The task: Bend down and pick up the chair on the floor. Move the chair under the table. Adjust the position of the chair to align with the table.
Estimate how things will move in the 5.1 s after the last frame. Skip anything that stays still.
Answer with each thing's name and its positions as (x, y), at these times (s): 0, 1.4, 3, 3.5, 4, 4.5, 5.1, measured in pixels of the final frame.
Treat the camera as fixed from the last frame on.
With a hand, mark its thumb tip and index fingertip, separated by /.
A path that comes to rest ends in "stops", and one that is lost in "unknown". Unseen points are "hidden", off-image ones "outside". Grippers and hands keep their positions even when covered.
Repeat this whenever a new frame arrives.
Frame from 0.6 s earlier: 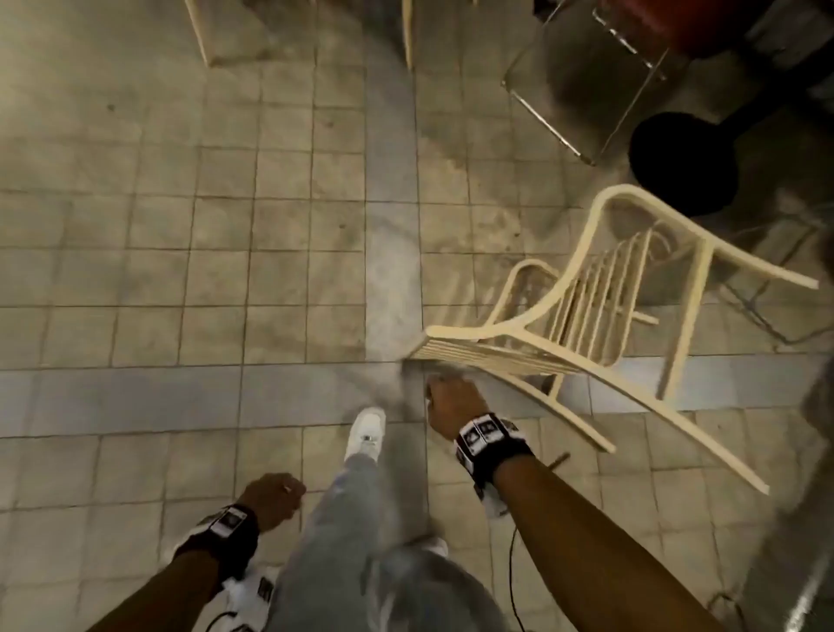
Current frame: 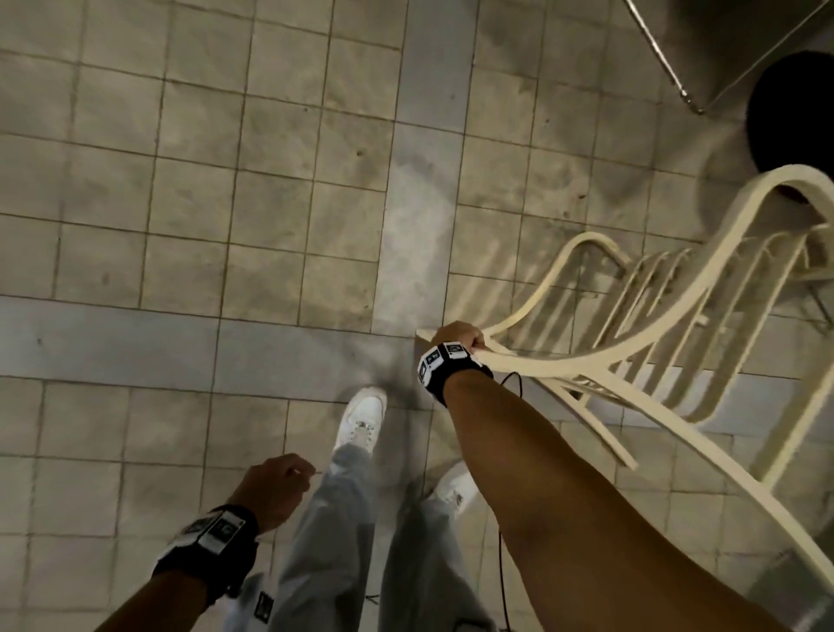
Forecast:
light wooden slatted armchair: (678, 345) outside hidden hidden hidden outside outside
left hand: (304, 474)/(314, 478) outside/(816, 484) unknown
right hand: (450, 345)/(457, 342) outside unknown

